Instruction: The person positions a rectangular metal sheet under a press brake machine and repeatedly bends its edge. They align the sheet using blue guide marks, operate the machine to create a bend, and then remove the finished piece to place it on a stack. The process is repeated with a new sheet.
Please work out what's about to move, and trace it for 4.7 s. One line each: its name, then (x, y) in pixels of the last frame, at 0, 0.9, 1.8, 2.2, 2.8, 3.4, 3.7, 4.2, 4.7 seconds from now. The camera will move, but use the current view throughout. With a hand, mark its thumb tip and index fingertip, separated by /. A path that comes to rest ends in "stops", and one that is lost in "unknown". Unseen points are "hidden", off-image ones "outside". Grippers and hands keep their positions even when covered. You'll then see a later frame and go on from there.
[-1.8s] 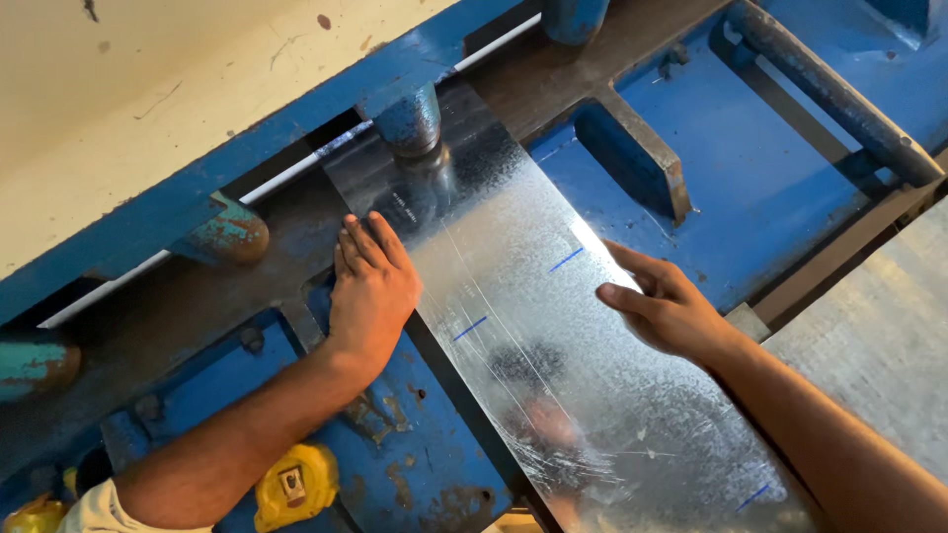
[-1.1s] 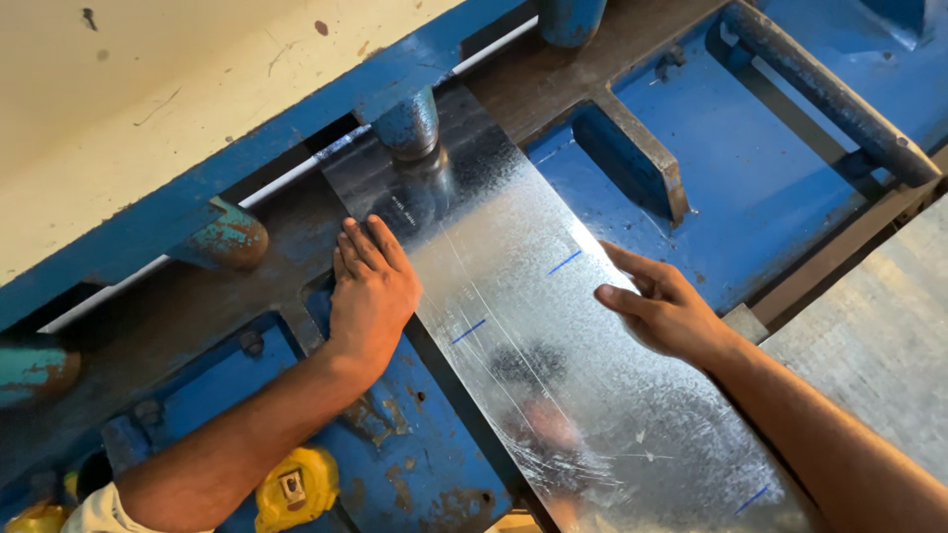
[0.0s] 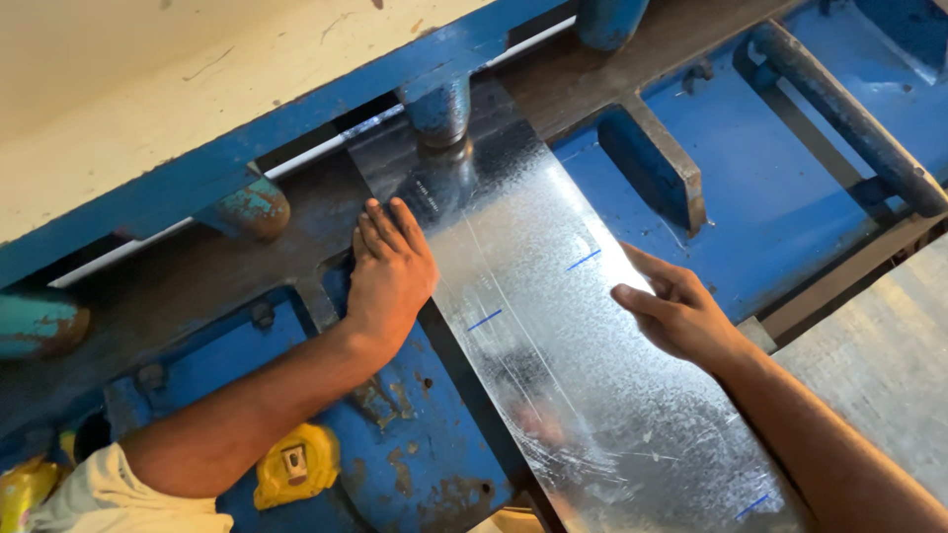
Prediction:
left hand: (398, 238)/(389, 199) (405, 266)/(398, 230) (405, 267)/(400, 233) (403, 252)/(402, 224) (421, 258)/(404, 222) (422, 258)/(404, 213) (413, 251)/(404, 208) stops
right hand: (622, 288)/(618, 248) (617, 285)/(615, 248) (626, 295)/(636, 311) (585, 214)/(586, 230) (628, 301)/(633, 250) (615, 272)/(615, 221) (622, 281)/(621, 233) (619, 280)/(618, 230) (616, 277)/(613, 225)

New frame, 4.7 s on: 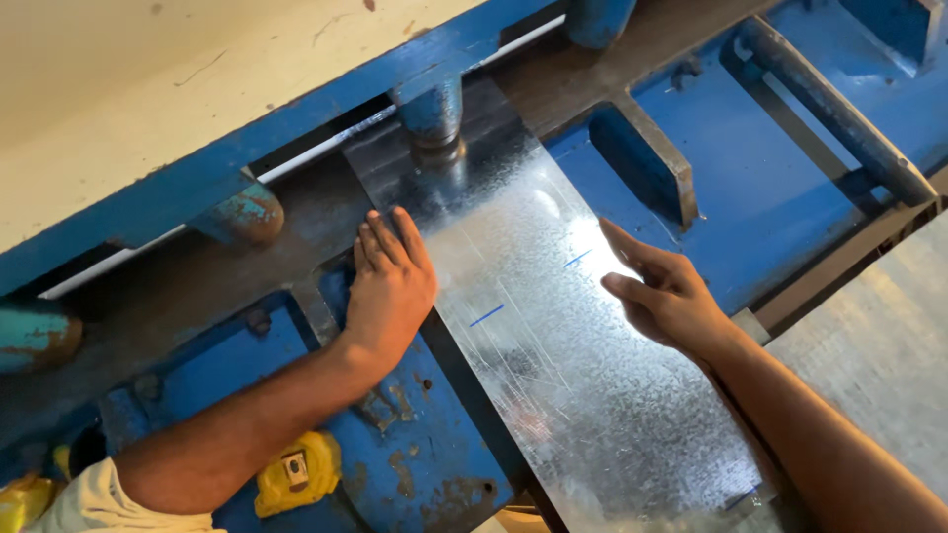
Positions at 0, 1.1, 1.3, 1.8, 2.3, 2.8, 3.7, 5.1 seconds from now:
shiny galvanized metal sheet with blue marks: (566, 318) (557, 302) (559, 302) (556, 303) (563, 310) (564, 314) (558, 304) (504, 264)
left hand: (402, 251)/(391, 210) (399, 253)/(392, 210) (400, 250)/(392, 208) (401, 249)/(391, 209) (403, 250)/(393, 210) (402, 250)/(395, 210) (401, 248)/(390, 208) (434, 281)/(433, 270)
right hand: (612, 275)/(606, 223) (610, 272)/(607, 224) (613, 274)/(611, 224) (610, 274)/(608, 223) (612, 271)/(608, 218) (617, 272)/(611, 222) (611, 262)/(608, 211) (519, 154)/(556, 91)

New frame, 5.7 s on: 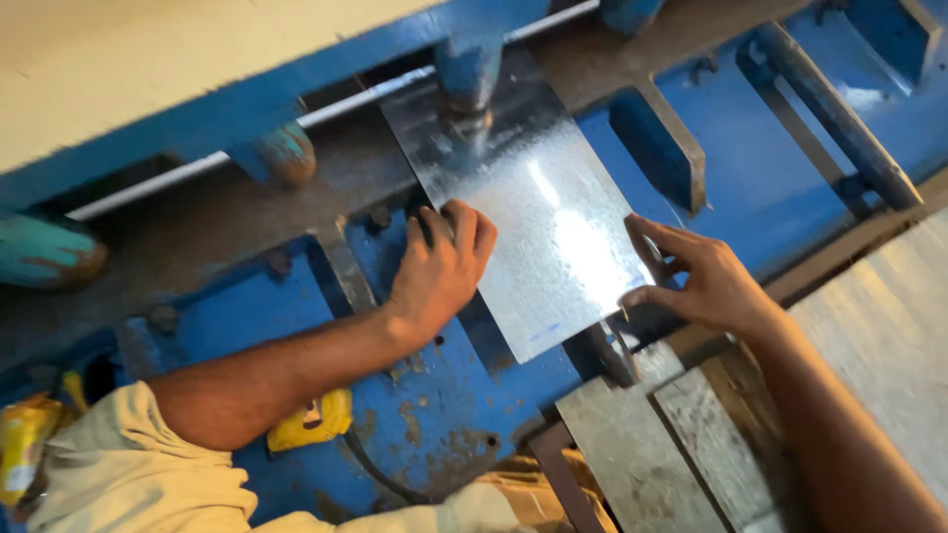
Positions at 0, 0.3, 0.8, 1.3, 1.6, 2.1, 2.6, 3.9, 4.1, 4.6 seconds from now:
shiny galvanized metal sheet with blue marks: (515, 207) (524, 208) (505, 187) (502, 182) stops
left hand: (463, 237)/(461, 211) (461, 237)/(460, 202) (424, 215)/(429, 168) (423, 213)/(428, 170) stops
right hand: (628, 304)/(634, 209) (630, 322)/(630, 217) (597, 274)/(611, 197) (590, 262)/(610, 190) (592, 263)/(612, 193) (593, 260)/(611, 189) (593, 262)/(619, 189) (589, 260)/(611, 189) stops

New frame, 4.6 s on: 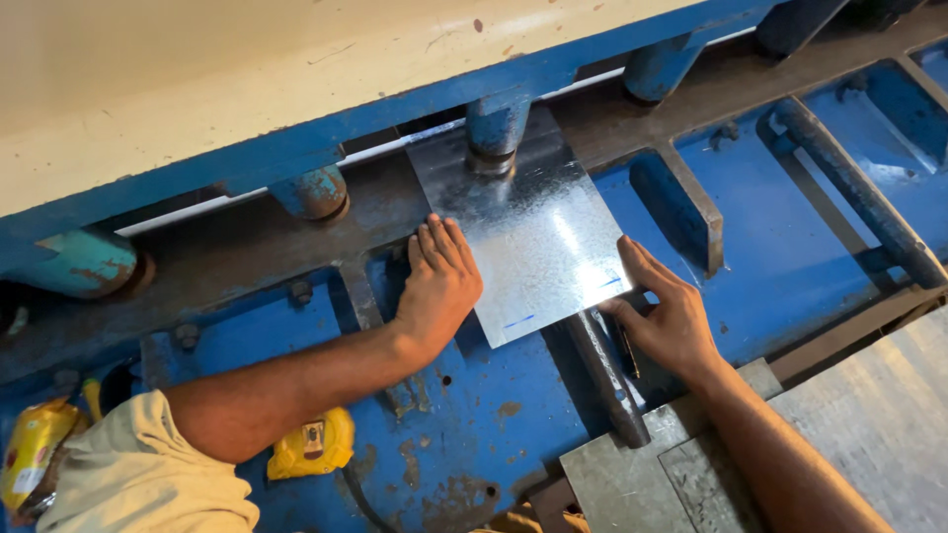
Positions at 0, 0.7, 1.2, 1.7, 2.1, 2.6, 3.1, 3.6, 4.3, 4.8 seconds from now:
shiny galvanized metal sheet with blue marks: (518, 225) (519, 223) (517, 223) (520, 233) (542, 225) (552, 221) (636, 230) (530, 257) (541, 235) (544, 228)
left hand: (442, 254)/(444, 217) (444, 255)/(445, 218) (444, 251)/(442, 217) (485, 359)/(464, 266) (508, 363)/(468, 244) (480, 307)/(490, 261) (505, 304)/(516, 280) (487, 310)/(494, 285) (473, 281)/(478, 239) (476, 273)/(477, 237)
right hand: (600, 309)/(625, 238) (601, 305)/(626, 237) (601, 306)/(627, 237) (613, 309)/(621, 253) (604, 388)/(619, 368) (628, 219)/(624, 239) (711, 278)/(763, 224) (619, 359)/(606, 274) (617, 316)/(617, 254) (625, 299)/(628, 239)

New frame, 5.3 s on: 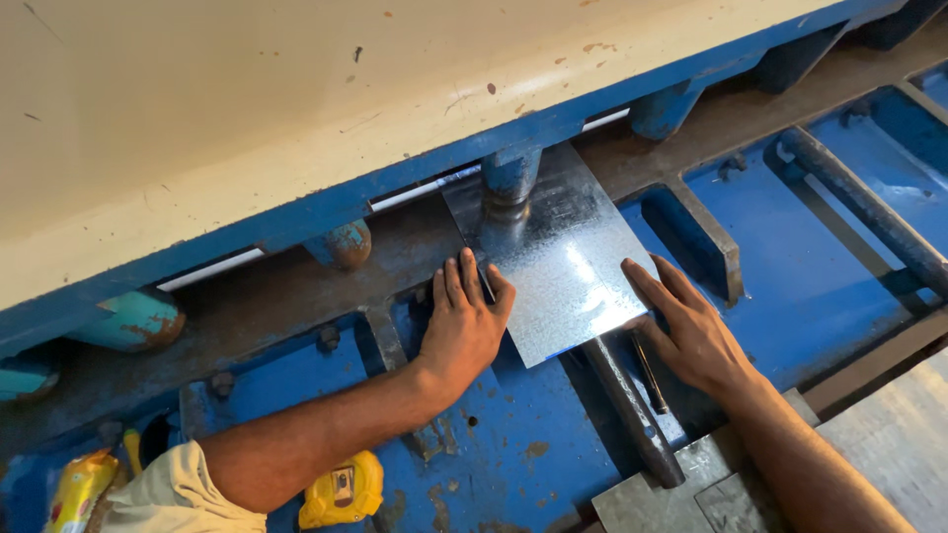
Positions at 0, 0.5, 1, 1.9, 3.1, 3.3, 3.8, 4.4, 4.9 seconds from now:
shiny galvanized metal sheet with blue marks: (551, 255) (549, 255) (551, 252) (550, 255) (547, 253) (544, 250) (544, 256) (482, 262) hidden
left hand: (488, 303)/(485, 268) (487, 303)/(487, 269) (484, 302)/(488, 266) (484, 304)/(487, 268) (481, 303)/(485, 267) (479, 302)/(484, 268) (496, 325)/(483, 269) (514, 350)/(451, 333) (472, 336)/(466, 346)
right hand: (636, 321)/(633, 265) (636, 321)/(633, 262) (631, 319)/(630, 263) (630, 321)/(630, 263) (632, 317)/(630, 262) (630, 318)/(628, 262) (630, 322)/(625, 271) (589, 262)/(602, 222) outside

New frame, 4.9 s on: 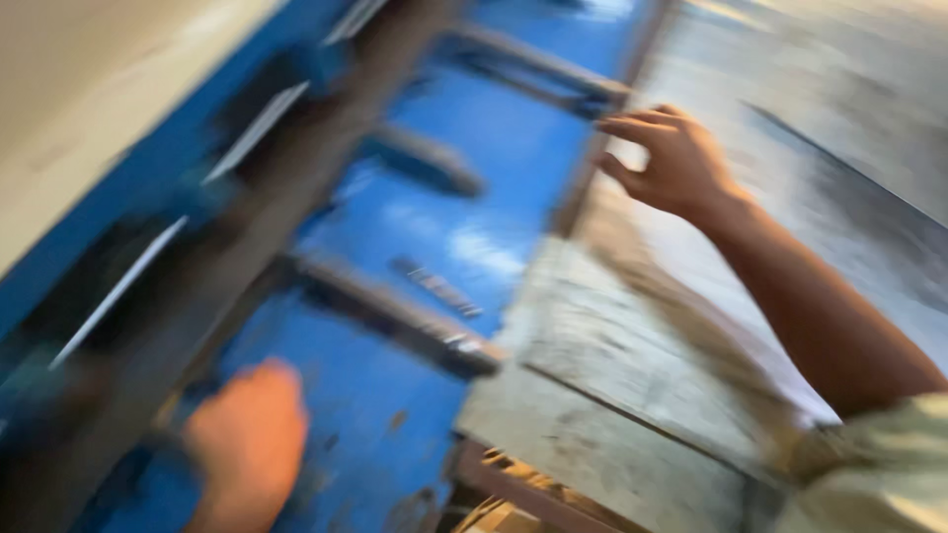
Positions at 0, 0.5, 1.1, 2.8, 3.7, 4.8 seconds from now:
long galvanized metal sheet with stained end: (874, 126) outside outside (683, 336) (560, 365) (444, 395)
left hand: (270, 390)/(271, 402) (382, 352)/(360, 337) (628, 273)/(594, 253) (500, 202)/(464, 189) (411, 480)/(451, 414) (264, 339)/(268, 318)
right hand: (601, 162)/(600, 125) (872, 190)/(930, 168) (827, 219)/(875, 228) (830, 447)/(833, 420) (672, 447)/(675, 421) (558, 530)/(537, 420)

